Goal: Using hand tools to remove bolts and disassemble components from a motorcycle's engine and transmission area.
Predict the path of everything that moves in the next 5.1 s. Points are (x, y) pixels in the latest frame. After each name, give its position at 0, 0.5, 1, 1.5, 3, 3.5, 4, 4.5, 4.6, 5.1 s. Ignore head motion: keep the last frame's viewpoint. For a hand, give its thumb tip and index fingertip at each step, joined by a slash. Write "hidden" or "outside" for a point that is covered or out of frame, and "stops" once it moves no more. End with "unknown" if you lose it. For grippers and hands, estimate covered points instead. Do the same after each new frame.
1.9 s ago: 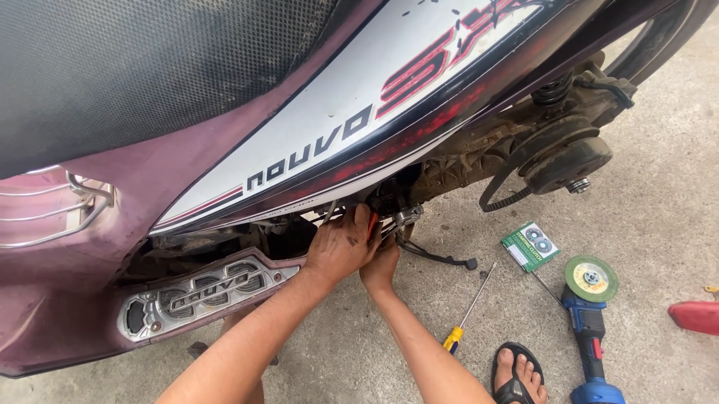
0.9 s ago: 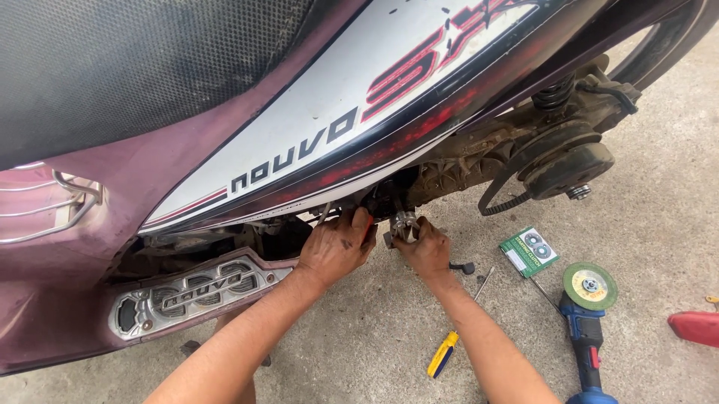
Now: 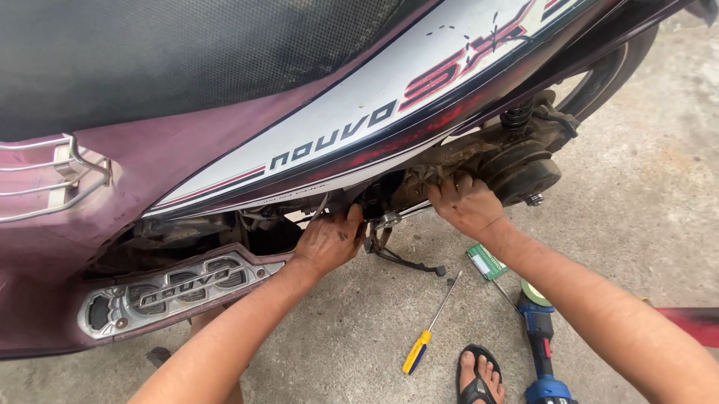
chrome locking pliers: (413, 210) (420, 207) (414, 210) (417, 207) (388, 198) (405, 223) (374, 230) (371, 230) (370, 231) (376, 231)
right hand: (448, 191)/(446, 199) (439, 200)/(472, 176) (448, 192)/(442, 205) (446, 188)/(453, 201) (374, 182)/(409, 173) (438, 209)/(427, 226) (336, 252)/(349, 247) (328, 236)/(334, 240) (331, 237)/(334, 240) (352, 234)/(352, 242)

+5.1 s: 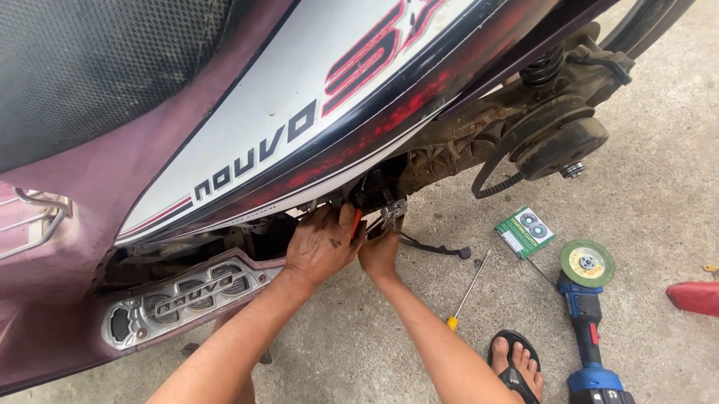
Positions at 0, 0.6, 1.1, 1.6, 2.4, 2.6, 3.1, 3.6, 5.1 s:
chrome locking pliers: (384, 219) (397, 218) (414, 207) (409, 200) (404, 195) (406, 193) (373, 198) (354, 207) (380, 222)
left hand: (367, 225)/(349, 211) (362, 226)/(346, 212) (360, 229)/(344, 217) (355, 236)/(344, 218) (358, 232)/(345, 218) (362, 227)/(348, 215) (358, 228)/(347, 217) (358, 232)/(344, 215) (364, 228)/(346, 216)
right hand: (358, 225)/(360, 233) (390, 224)/(405, 225) (425, 208)/(442, 201) (455, 167)/(454, 179) (431, 180)/(438, 131) (415, 178)/(422, 164) (365, 185)/(390, 182) (329, 210)/(365, 195) (343, 242)/(365, 229)

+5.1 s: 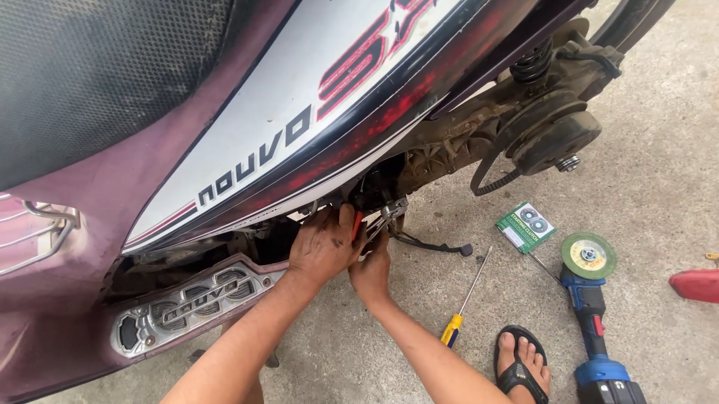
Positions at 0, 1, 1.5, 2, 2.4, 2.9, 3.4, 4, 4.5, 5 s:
chrome locking pliers: (380, 223) (385, 220) (397, 216) (416, 197) (390, 204) (398, 199) (404, 193) (356, 200) (331, 217) (345, 214)
left hand: (364, 230)/(346, 218) (364, 234)/(349, 215) (362, 225)/(349, 217) (357, 231)/(345, 222) (354, 232)/(347, 216) (353, 234)/(344, 223) (358, 229)/(349, 222) (355, 227)/(348, 213) (351, 238)/(345, 227) (360, 228)/(346, 212)
right hand: (344, 244)/(365, 230) (357, 227)/(359, 236) (391, 228)/(411, 221) (460, 177)/(461, 184) (418, 172)/(421, 175) (424, 181)/(406, 168) (395, 151)/(425, 156) (336, 206)/(370, 204) (311, 219)/(348, 192) (327, 208)/(345, 205)

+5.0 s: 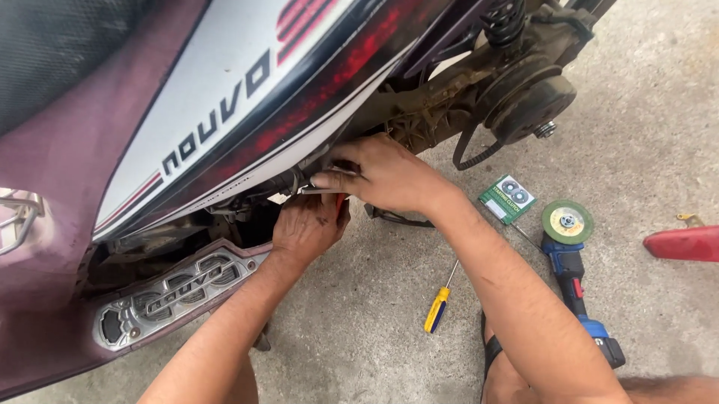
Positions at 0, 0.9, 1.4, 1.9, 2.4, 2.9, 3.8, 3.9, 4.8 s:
chrome locking pliers: (328, 185) (319, 193) (348, 187) (349, 179) (347, 169) (379, 168) (398, 181) (395, 185) (382, 193)
right hand: (308, 178)/(328, 177) (282, 219)/(295, 192) (313, 189)/(324, 179) (317, 179)/(348, 154) (331, 173)/(367, 153) (381, 140)/(411, 119) (427, 159)/(424, 177) (421, 169)/(415, 185) (381, 203)/(398, 194)

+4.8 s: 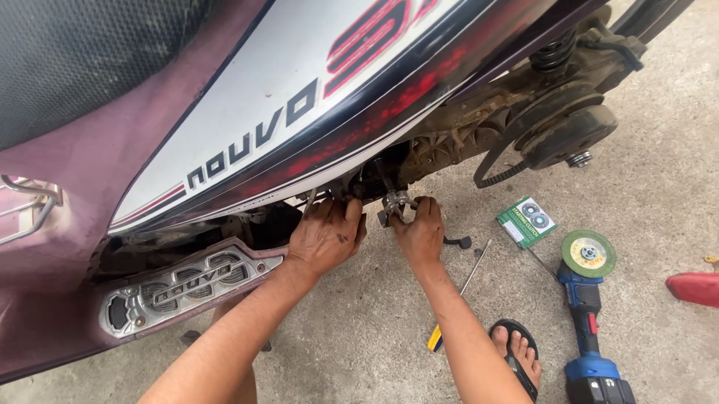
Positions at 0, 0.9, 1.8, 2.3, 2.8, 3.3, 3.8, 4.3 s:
chrome locking pliers: (398, 205) (382, 205) (394, 211) (397, 207) (414, 195) (413, 189) (405, 194) (419, 183)
left hand: (360, 216)/(352, 205) (359, 222)/(350, 206) (360, 213)/(351, 203) (361, 212)/(352, 203) (364, 216)/(344, 207) (366, 227)/(346, 196) (443, 211)/(464, 214) (413, 176)/(426, 181)
right hand: (395, 215)/(414, 208) (336, 225)/(345, 228) (377, 222)/(403, 210) (388, 214)/(413, 213) (437, 191)/(450, 184) (454, 155)/(461, 165) (434, 157)/(434, 160) (430, 168)/(471, 139)

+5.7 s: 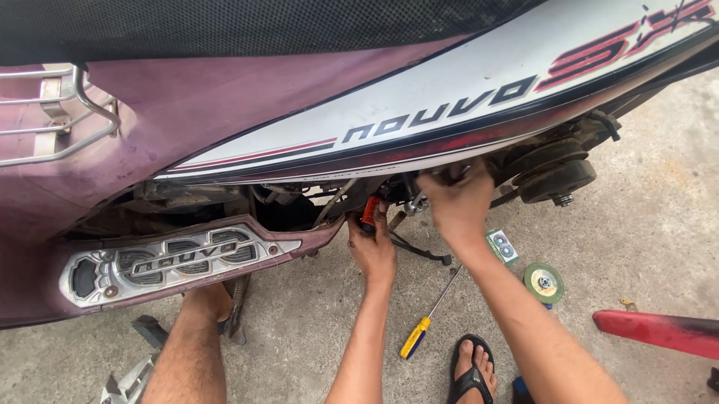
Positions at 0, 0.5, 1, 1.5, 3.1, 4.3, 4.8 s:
chrome locking pliers: (425, 193) (406, 207) (415, 206) (468, 185) (378, 218) (390, 218) (395, 218)
right hand: (425, 182)/(443, 180) (350, 211)/(369, 200) (348, 219)/(370, 194) (458, 156)/(491, 155) (350, 235)/(370, 227) (366, 228)/(377, 233) (377, 225)/(388, 227)

